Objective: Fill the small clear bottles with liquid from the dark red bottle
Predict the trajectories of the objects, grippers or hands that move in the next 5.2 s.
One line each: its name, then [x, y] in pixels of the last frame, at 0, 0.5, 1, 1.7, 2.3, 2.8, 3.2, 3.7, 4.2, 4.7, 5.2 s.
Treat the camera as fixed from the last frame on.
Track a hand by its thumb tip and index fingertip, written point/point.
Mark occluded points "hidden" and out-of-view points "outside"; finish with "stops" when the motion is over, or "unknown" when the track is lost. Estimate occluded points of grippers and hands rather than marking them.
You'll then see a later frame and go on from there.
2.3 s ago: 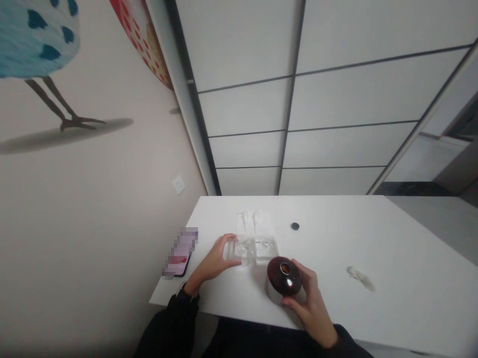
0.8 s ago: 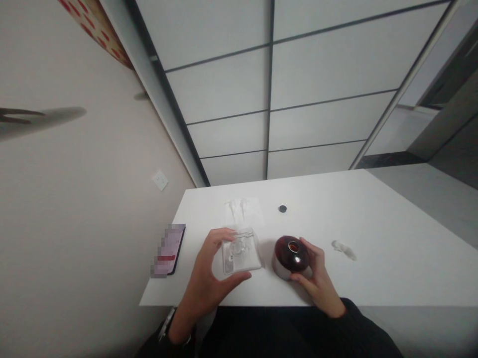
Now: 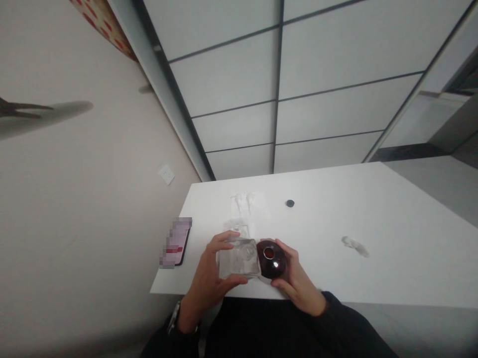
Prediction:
left hand: [248, 284]/[233, 249] [255, 277]/[243, 245] [256, 274]/[250, 241] [257, 273]/[252, 242] [256, 272]/[251, 241] [255, 273]/[252, 240] [255, 273]/[251, 241] [255, 272]/[252, 241] [252, 273]/[251, 240] [254, 276]/[254, 243] [258, 281]/[255, 244]
right hand: [271, 282]/[273, 241] [265, 287]/[268, 238] [262, 286]/[263, 241] [261, 286]/[260, 243] [262, 288]/[260, 243] stops

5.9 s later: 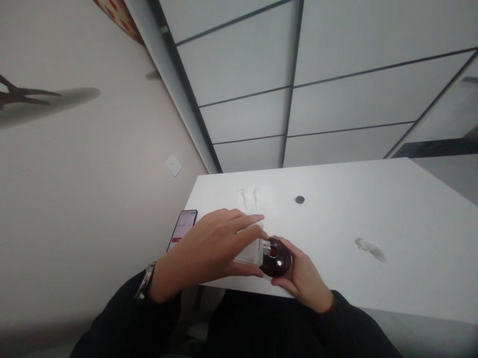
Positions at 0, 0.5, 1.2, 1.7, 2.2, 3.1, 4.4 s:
small clear square bottle: [250, 250] [251, 251] [255, 253] [257, 254] [261, 254] [266, 257] [272, 264]

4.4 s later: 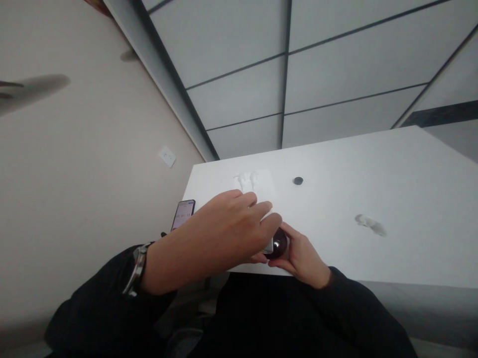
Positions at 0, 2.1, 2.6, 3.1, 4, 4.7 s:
small clear square bottle: [267, 248] hidden hidden [238, 244] [233, 260] [230, 239]
left hand: [262, 255]/[263, 227] [292, 226]/[280, 249] [271, 239]/[268, 229] [262, 275]/[249, 229] [236, 277]/[216, 240] [241, 265]/[234, 239]
right hand: [262, 261]/[267, 222] [258, 260]/[261, 231] [260, 260]/[264, 222] [265, 266]/[266, 221] [269, 266]/[272, 221] [268, 267]/[266, 222]

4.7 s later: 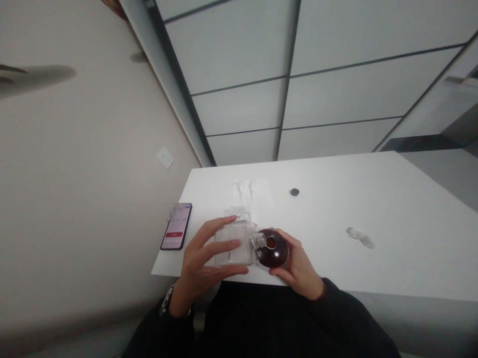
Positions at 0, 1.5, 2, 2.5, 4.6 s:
dark red bottle: [273, 250] [278, 250] [284, 252] hidden hidden
small clear square bottle: [235, 245] [263, 239] [273, 237] [283, 235] hidden
left hand: [246, 272]/[239, 245] [272, 266]/[275, 245] unknown
right hand: [268, 275]/[266, 230] [264, 274]/[272, 227] [266, 273]/[272, 228] [262, 268]/[267, 229] [258, 267]/[263, 230]

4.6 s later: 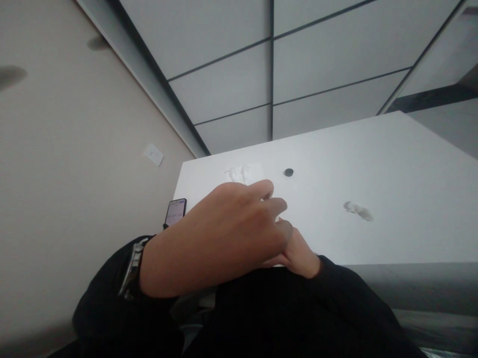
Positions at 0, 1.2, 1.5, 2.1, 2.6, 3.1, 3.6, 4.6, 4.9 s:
dark red bottle: hidden [271, 233] [280, 230] [291, 225] [285, 207] [285, 204] [289, 206] [300, 243] [297, 242]
small clear square bottle: hidden [231, 200] [255, 197] [251, 204] [252, 205] stops
small clear square bottle: hidden [226, 214] [226, 214] [226, 214] [226, 214] [226, 214] [226, 217] [268, 247] [266, 246]
left hand: [278, 236]/[265, 233] [235, 209]/[222, 168] [260, 210]/[252, 182] [251, 220]/[249, 192] [253, 223]/[250, 196] [258, 229]/[253, 192] [228, 228]/[219, 205] [279, 271]/[258, 229] [279, 269]/[258, 228]
right hand: [252, 253]/[256, 217] [271, 252]/[276, 214] [281, 247]/[287, 212] [288, 238]/[300, 206] [289, 215]/[292, 188] [289, 212]/[293, 183] [278, 216]/[294, 188] [303, 251]/[296, 221] [303, 246]/[292, 219]

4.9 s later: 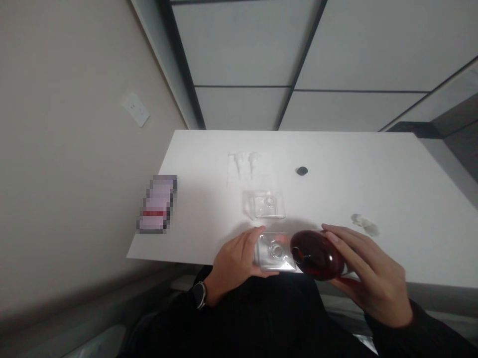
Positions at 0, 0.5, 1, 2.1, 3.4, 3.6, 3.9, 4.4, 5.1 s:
dark red bottle: [321, 255] [321, 254] [325, 251] [327, 250] [328, 249] stops
right hand: [320, 256]/[329, 231] [321, 255]/[328, 232] [328, 252]/[323, 232] [332, 247]/[320, 234] [338, 243]/[321, 234] [339, 243]/[320, 234] [339, 243]/[317, 232] [338, 243]/[319, 233] [332, 245]/[339, 262]

